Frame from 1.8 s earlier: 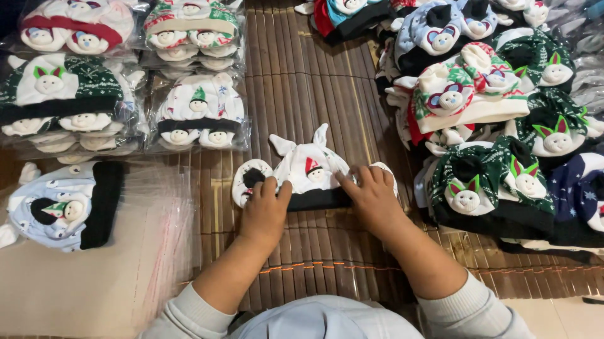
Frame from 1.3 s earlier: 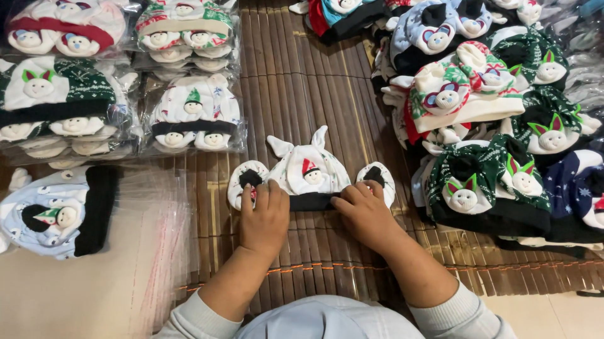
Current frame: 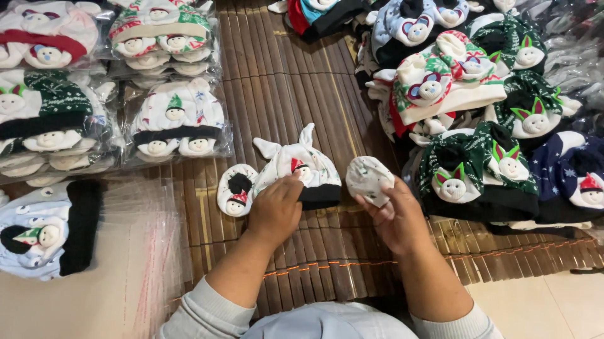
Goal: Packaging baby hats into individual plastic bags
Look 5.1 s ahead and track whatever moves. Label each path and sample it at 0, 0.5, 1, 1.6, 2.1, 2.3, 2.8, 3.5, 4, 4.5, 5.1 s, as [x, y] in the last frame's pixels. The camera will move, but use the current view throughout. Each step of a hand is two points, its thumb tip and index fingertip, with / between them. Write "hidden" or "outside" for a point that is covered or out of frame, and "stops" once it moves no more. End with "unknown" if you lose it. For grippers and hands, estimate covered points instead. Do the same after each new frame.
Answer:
white baby bootie with red-capped snowman: [369, 180] [301, 194] [312, 199] [325, 206] stops
white baby bootie with red-capped snowman: [237, 189] [237, 189] [237, 189] [237, 189] [237, 189] [237, 189] [237, 189] [237, 189] [237, 189] [237, 189] [224, 178]
left hand: [298, 195]/[303, 181] [286, 174]/[286, 166] [310, 186]/[309, 186] [293, 195]/[294, 191] [278, 191]/[278, 193] [281, 195]/[280, 195] [284, 192]/[283, 199] [280, 193]/[283, 191] [274, 193]/[275, 190] [246, 202]/[246, 197] [276, 209]/[273, 201]
right hand: [383, 184]/[381, 170] [302, 217]/[285, 200] [321, 200]/[323, 201] [344, 192]/[344, 181] [345, 199]/[344, 192] [342, 200]/[343, 194] [342, 197]/[341, 188] [352, 195]/[349, 187] [348, 201]/[347, 191] [293, 208]/[293, 192] [231, 199]/[225, 174]

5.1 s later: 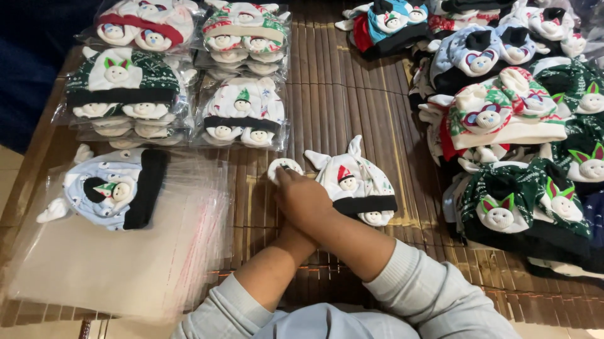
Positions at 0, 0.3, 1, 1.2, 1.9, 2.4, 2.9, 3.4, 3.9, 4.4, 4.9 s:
white baby bootie with red-capped snowman: [283, 171] [360, 154] [338, 195] [339, 202] [339, 215] [334, 220] stops
left hand: [321, 210]/[320, 201] [332, 212]/[327, 205] [324, 184]/[321, 183] [332, 189]/[327, 178] [323, 207]/[330, 202] [325, 202]/[332, 205] [328, 213]/[328, 209] [343, 189]/[345, 155] [342, 187]/[343, 153] [343, 196]/[333, 165] [335, 200]/[329, 168]
right hand: [281, 193]/[279, 169] [373, 165]/[370, 152] [338, 226]/[326, 205] [337, 224]/[328, 203] [359, 230]/[347, 217] [390, 211]/[392, 199] [393, 216]/[393, 208] [352, 185]/[355, 158] [349, 184]/[352, 157] [370, 200]/[367, 173] [371, 198]/[367, 174]

